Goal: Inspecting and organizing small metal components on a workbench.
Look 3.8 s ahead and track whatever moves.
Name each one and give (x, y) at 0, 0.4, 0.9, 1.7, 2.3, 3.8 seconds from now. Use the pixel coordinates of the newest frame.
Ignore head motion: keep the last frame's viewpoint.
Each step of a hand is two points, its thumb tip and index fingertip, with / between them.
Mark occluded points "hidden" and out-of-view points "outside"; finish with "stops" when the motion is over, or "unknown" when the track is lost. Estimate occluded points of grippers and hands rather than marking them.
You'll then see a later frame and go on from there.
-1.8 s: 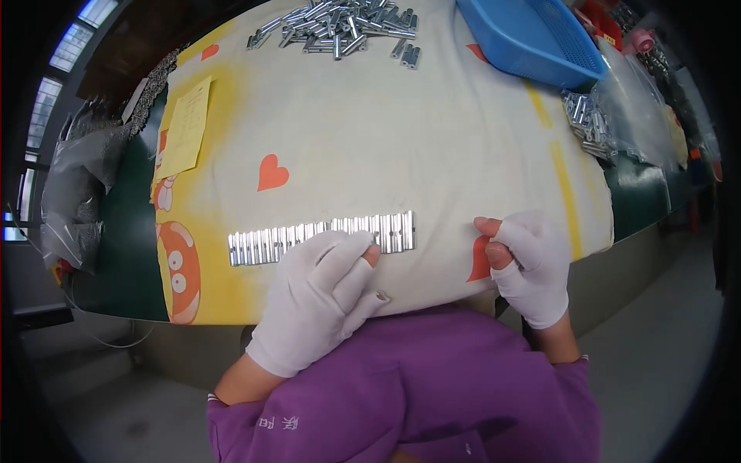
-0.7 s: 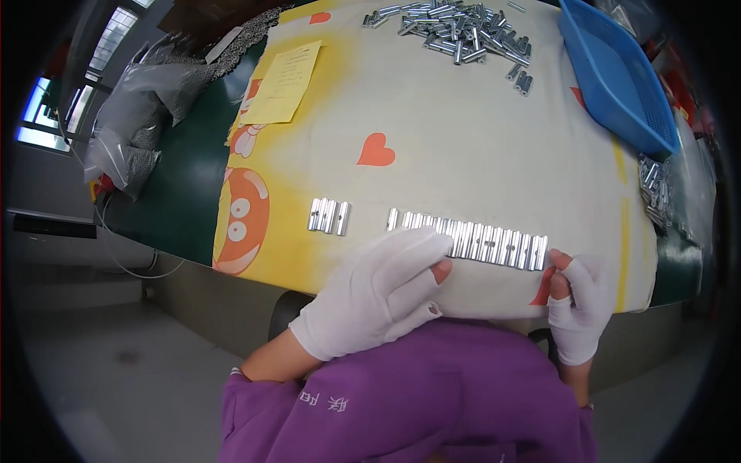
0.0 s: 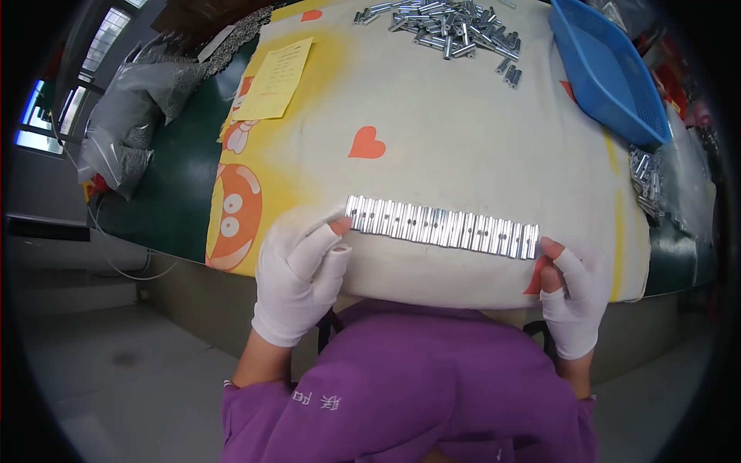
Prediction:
row of silver metal cylinders: (441, 228) (433, 225) (380, 214) (356, 218) (366, 215) (362, 214)
left hand: (344, 248)/(339, 230) (260, 202)/(259, 193) (245, 197)/(251, 185) (241, 199)/(247, 188) (244, 200)/(249, 189) (248, 199)/(251, 188)
right hand: (542, 269)/(547, 244) (449, 312)/(453, 239) (358, 328)/(339, 229) (464, 306)/(445, 222) (489, 236)/(477, 231) (479, 213)/(473, 206)

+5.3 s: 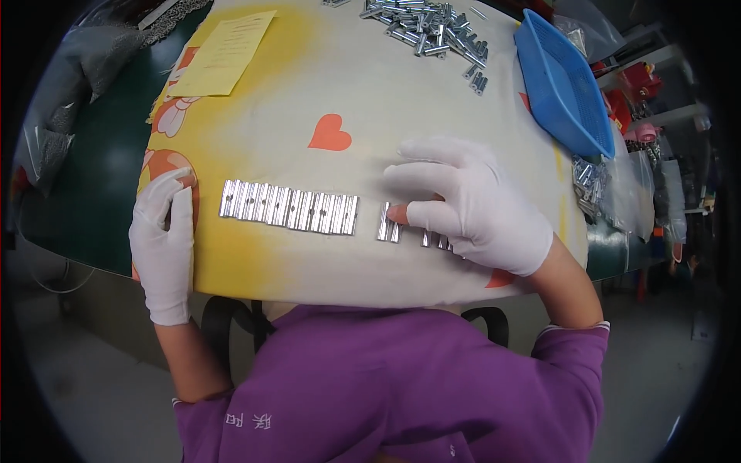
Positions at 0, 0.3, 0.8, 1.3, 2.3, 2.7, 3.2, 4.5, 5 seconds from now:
row of silver metal cylinders: (315, 212) (323, 213) (324, 212) (313, 213) (280, 207) (261, 206) (243, 201) (372, 217) (317, 210)
left hand: (183, 195)/(186, 182) (177, 194)/(181, 179) (176, 194)/(181, 180) (183, 195)/(187, 183) (189, 194)/(188, 184) (190, 195)/(190, 184) (194, 194)/(189, 185) (393, 301)/(427, 250) (295, 270)/(294, 210)
right hand: (425, 217)/(425, 209) (463, 210)/(450, 206) (458, 216)/(426, 217) (403, 213)/(388, 208) (354, 206)/(342, 199) (337, 195)/(313, 190) (297, 192)/(280, 184) (435, 309)/(434, 250) (346, 329)/(333, 245)

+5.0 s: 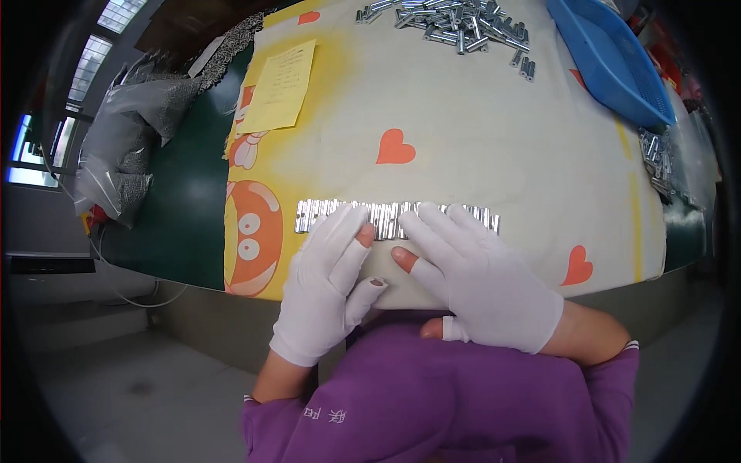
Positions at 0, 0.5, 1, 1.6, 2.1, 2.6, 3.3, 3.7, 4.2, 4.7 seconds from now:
row of silver metal cylinders: (394, 220) (390, 219) (449, 223) (369, 222) stops
handful of silver metal cylinders: hidden hidden (488, 225) (488, 231) (488, 244) (488, 231) (485, 238) (619, 224) (663, 214) (679, 213)
left hand: (378, 277)/(370, 223) (348, 265)/(328, 205) (448, 248)/(448, 201) (474, 238)/(477, 214) (471, 247)/(475, 205) (464, 239)/(463, 144) (450, 252)/(456, 171) (426, 226)/(438, 164) (407, 215)/(421, 170) (408, 218)/(428, 176)
right hand: (424, 331)/(410, 252) (420, 336)/(398, 265) (522, 265)/(529, 212) (501, 248)/(506, 222) (489, 258)/(500, 234) (484, 252)/(484, 204) (490, 262)/(501, 254) (636, 208)/(608, 209) (677, 201)/(670, 195) (696, 209)/(686, 201)

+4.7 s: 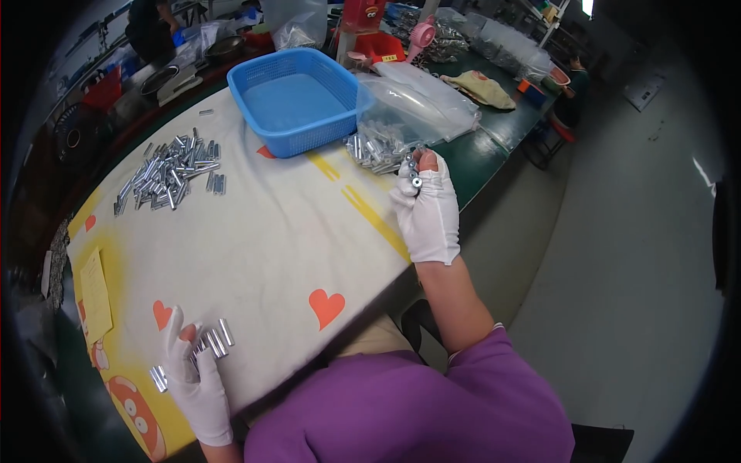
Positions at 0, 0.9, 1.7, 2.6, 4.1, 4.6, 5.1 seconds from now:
row of silver metal cylinders: (208, 343) (208, 343) (207, 350) (185, 368) stops
handful of silver metal cylinders: (413, 171) (388, 117) hidden hidden hidden hidden hidden
handful of silver metal cylinders: hidden hidden (215, 343) (219, 360) hidden hidden (384, 213)
left hand: (198, 355)/(184, 324) (198, 352)/(185, 329) (216, 358)/(196, 341) (220, 365)/(203, 345) (220, 370)/(167, 327) (217, 373)/(162, 327) (202, 376)/(167, 332)
right hand: (428, 149)/(415, 154) (397, 118)/(381, 111) (230, 349)/(215, 325) (235, 364)/(222, 349) (212, 379)/(208, 371) (238, 339)/(238, 330) (396, 184)/(376, 204)

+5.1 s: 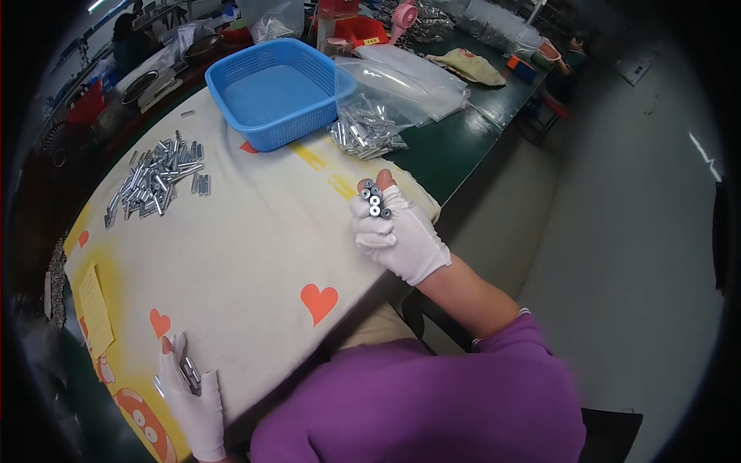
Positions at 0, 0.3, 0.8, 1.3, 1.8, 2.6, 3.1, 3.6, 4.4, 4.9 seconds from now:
row of silver metal cylinders: (188, 373) (188, 373) (188, 373) (188, 373) (188, 373) (213, 347) hidden hidden hidden (203, 367)
handful of silver metal cylinders: (374, 199) (392, 188) (392, 84) (368, 96) hidden hidden hidden hidden hidden hidden
handful of silver metal cylinders: hidden hidden hidden hidden hidden (223, 336) (227, 343) (229, 342) (219, 360) (250, 315)
left hand: (206, 378)/(168, 338) (201, 375)/(168, 338) (204, 377)/(167, 343) (201, 372)/(166, 337) (162, 392)/(146, 379) (207, 362)/(189, 351) (235, 350)/(212, 339) (229, 352)/(204, 330) (237, 364)/(189, 323) (240, 363)/(193, 327)
right hand: (385, 168)/(366, 191) (411, 161)/(391, 172) (392, 86)/(393, 76) (377, 106)/(363, 102) (270, 262)/(241, 257) (242, 336)/(212, 307) (246, 338)/(225, 327) (241, 348)/(229, 332) (240, 358)/(237, 351) (237, 317)/(255, 305)

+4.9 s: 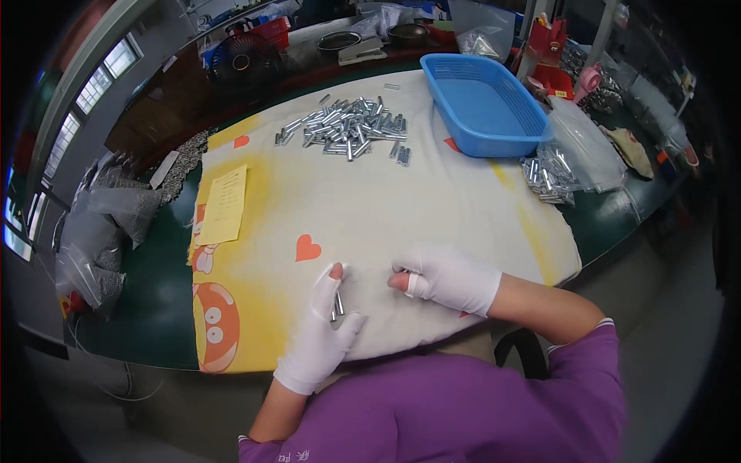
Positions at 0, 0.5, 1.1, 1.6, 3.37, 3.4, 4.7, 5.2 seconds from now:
handful of silver metal cylinders: (402, 281) (545, 228) (580, 138) (581, 155) hidden hidden hidden hidden
left hand: (358, 318)/(338, 267) (304, 299)/(293, 252) (301, 295)/(292, 253) (321, 296)/(308, 263) (326, 316)/(308, 279) (324, 319)/(306, 281) (334, 324)/(309, 284) (337, 324)/(292, 277)
right hand: (394, 278)/(408, 275) (555, 209)/(537, 215) (580, 138)/(585, 130) (585, 159)/(576, 152) (344, 306)/(334, 285) (346, 306)/(337, 287) (342, 317)/(331, 300) (336, 319)/(326, 299)

